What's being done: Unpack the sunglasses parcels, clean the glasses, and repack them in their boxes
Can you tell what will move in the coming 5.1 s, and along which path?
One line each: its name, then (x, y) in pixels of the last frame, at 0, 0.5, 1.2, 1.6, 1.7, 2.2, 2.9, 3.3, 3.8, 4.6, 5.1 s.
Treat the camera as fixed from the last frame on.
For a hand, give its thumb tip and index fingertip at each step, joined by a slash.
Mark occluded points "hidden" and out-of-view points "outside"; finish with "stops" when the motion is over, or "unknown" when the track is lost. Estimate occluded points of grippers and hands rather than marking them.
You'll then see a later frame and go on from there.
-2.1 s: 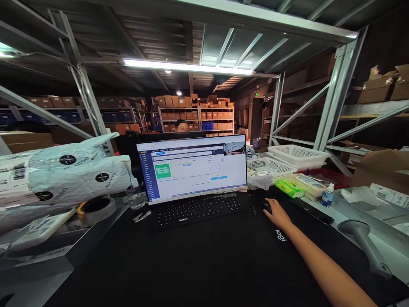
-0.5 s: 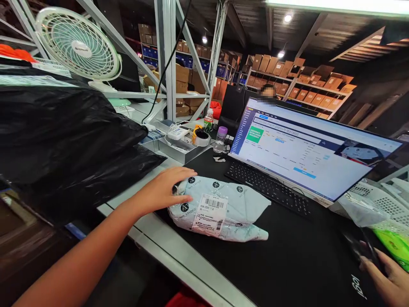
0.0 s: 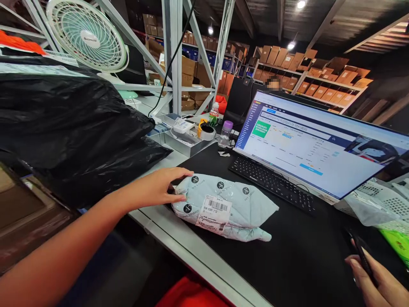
pale blue plastic mailer bag: (222, 207) (223, 207) (242, 214) (236, 218) (236, 217) (246, 220) (241, 215) (235, 213) (237, 206) stops
slim black utility knife: (362, 258) (344, 259) (238, 230) (325, 216) (341, 224) (340, 220) (327, 218) stops
left hand: (185, 196)/(195, 175) (193, 187)/(197, 189) (205, 216)/(219, 212) (196, 217)/(208, 212) (199, 214)/(210, 204) (238, 226)/(240, 202) (226, 208)/(227, 206) (226, 196)/(225, 199) (221, 170)/(216, 169) (242, 187)/(251, 187) (229, 178)/(242, 179)
right hand: (350, 264)/(353, 245) (336, 258)/(334, 242) (271, 249)/(255, 227) (359, 248)/(333, 224) (364, 248)/(348, 227) (333, 222)/(340, 219) (238, 245)/(238, 219) (228, 238)/(241, 222) (251, 235)/(259, 246) (249, 231)/(253, 231) (260, 238)/(258, 253)

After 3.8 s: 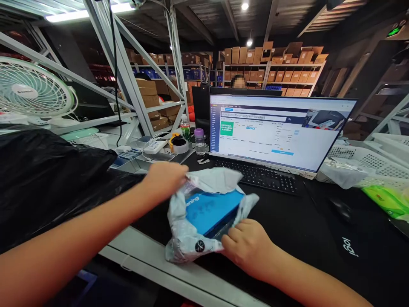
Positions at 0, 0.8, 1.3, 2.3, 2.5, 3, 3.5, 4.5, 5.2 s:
pale blue plastic mailer bag: (204, 215) (206, 219) (207, 220) (220, 220) (222, 222) (217, 229) (217, 209) (210, 207) (153, 193)
blue Wakening sunglasses box: (211, 211) (211, 211) (211, 211) (205, 232) (201, 231) (198, 236) (200, 202) (321, 146) (264, 212)
left hand: (186, 182)/(181, 183) (210, 193)/(220, 191) (200, 187)/(215, 184) (183, 281)/(171, 275) (175, 256)/(163, 264) (163, 266)/(149, 216) (177, 238)/(177, 224) (151, 228)/(152, 241) unknown
right hand: (218, 242)/(231, 250) (217, 238)/(227, 235) (229, 241)/(234, 256) (178, 278)/(202, 276) (187, 267)/(203, 277) (222, 243)/(188, 217) (212, 230)/(177, 193) (338, 147)/(319, 134) (259, 183)/(252, 178)

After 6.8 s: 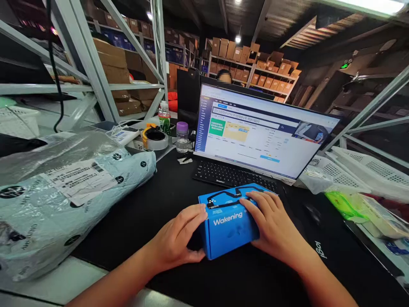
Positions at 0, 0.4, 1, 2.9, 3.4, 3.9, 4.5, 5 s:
blue Wakening sunglasses box: (233, 219) (236, 221) (200, 225) (223, 247) (224, 216) (212, 223) (191, 232) (174, 228)
black zippered glasses case: hidden hidden hidden hidden (242, 212) (227, 225) (200, 246) (160, 272)
left hand: (204, 241)/(207, 215) (207, 255)/(203, 226) (205, 250)/(192, 196) (205, 267)/(212, 282) (128, 232)/(135, 221) (162, 288)/(137, 251) (160, 226)/(159, 216) (146, 225)/(148, 215)
right hand: (253, 230)/(240, 201) (262, 231)/(244, 208) (239, 266)/(236, 185) (231, 274)/(240, 201) (255, 204)/(238, 209) (244, 215)/(234, 224) (219, 269)/(212, 251) (193, 250)/(174, 232)

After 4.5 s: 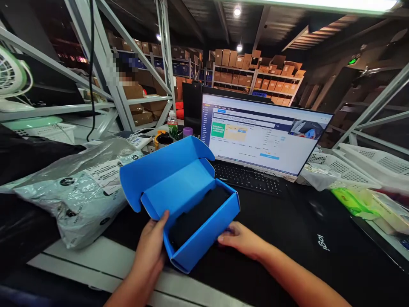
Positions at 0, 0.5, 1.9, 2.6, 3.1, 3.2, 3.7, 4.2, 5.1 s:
blue Wakening sunglasses box: (195, 217) (180, 213) (157, 207) (185, 208) (187, 200) (185, 200) (181, 205) (173, 211) (164, 213)
black zippered glasses case: (198, 217) (169, 229) (257, 210) (248, 213) (246, 221) (246, 219) (238, 233) (238, 233) hidden
left hand: (169, 211)/(168, 205) (159, 208)/(160, 204) (139, 220)/(136, 225) (175, 240)/(160, 224) (160, 209)/(167, 206) (161, 208)/(168, 206) (150, 223)/(156, 215) (125, 230)/(150, 223) (166, 234)/(136, 218)
right hand: (218, 246)/(214, 236) (197, 231)/(181, 216) (257, 199)/(253, 208) (258, 224)/(255, 202) (260, 234)/(255, 203) (260, 232)/(257, 202) (222, 209)/(203, 170) (196, 184)/(186, 172) (179, 180)/(178, 179)

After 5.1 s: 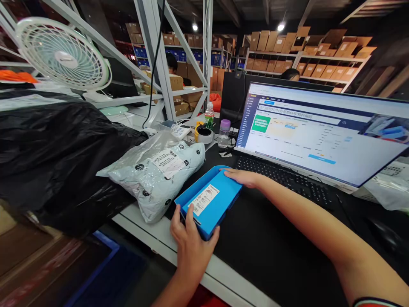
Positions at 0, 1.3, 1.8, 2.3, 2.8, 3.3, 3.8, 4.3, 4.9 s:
blue Wakening sunglasses box: (208, 200) (215, 195) stops
black zippered glasses case: hidden (314, 219) (289, 211) (275, 195) (296, 195) (350, 235) (319, 218) (309, 207) (294, 213)
pale cleaning cloth packet: hidden hidden hidden hidden hidden hidden hidden (278, 192) (288, 210)
left hand: (211, 220)/(189, 201) (306, 249)/(292, 234) (291, 235)/(274, 205) (263, 193)/(254, 185) (277, 201)/(264, 189) (301, 246)/(301, 206) (293, 220)/(273, 193) (268, 197)/(260, 187) (292, 235)/(284, 205)
right hand: (221, 171)/(217, 170) (317, 227)/(310, 191) (302, 233)/(288, 216) (281, 222)/(277, 229) (300, 238)/(304, 247) (367, 206)/(354, 221) (336, 197)/(320, 199) (301, 223)/(284, 207) (288, 232)/(291, 197)

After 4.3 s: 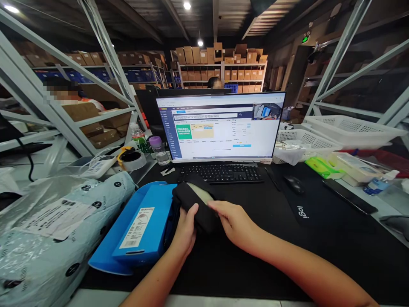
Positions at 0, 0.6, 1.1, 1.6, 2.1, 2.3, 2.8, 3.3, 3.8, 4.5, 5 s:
black zippered glasses case: (198, 205) (209, 212) (211, 213) (206, 213) (203, 212) (202, 211) (199, 211) (204, 210) (205, 210) (199, 210) (200, 206)
pale cleaning cloth packet: (202, 194) (216, 206) (216, 204) (212, 204) (208, 204) (207, 203) (203, 204) (209, 201) (213, 200) (207, 195) (246, 171)
left hand: (196, 203)/(193, 195) (218, 229)/(215, 202) (217, 232)/(206, 202) (213, 230)/(205, 204) unknown
right hand: (219, 215)/(202, 208) (221, 226)/(215, 193) (221, 216)/(214, 197) (219, 213)/(210, 196) (217, 212)/(204, 194) (214, 211)/(203, 193) (210, 213)/(199, 196) (218, 212)/(204, 196) (221, 215)/(208, 187) (224, 205)/(208, 187) (259, 184)/(245, 163)

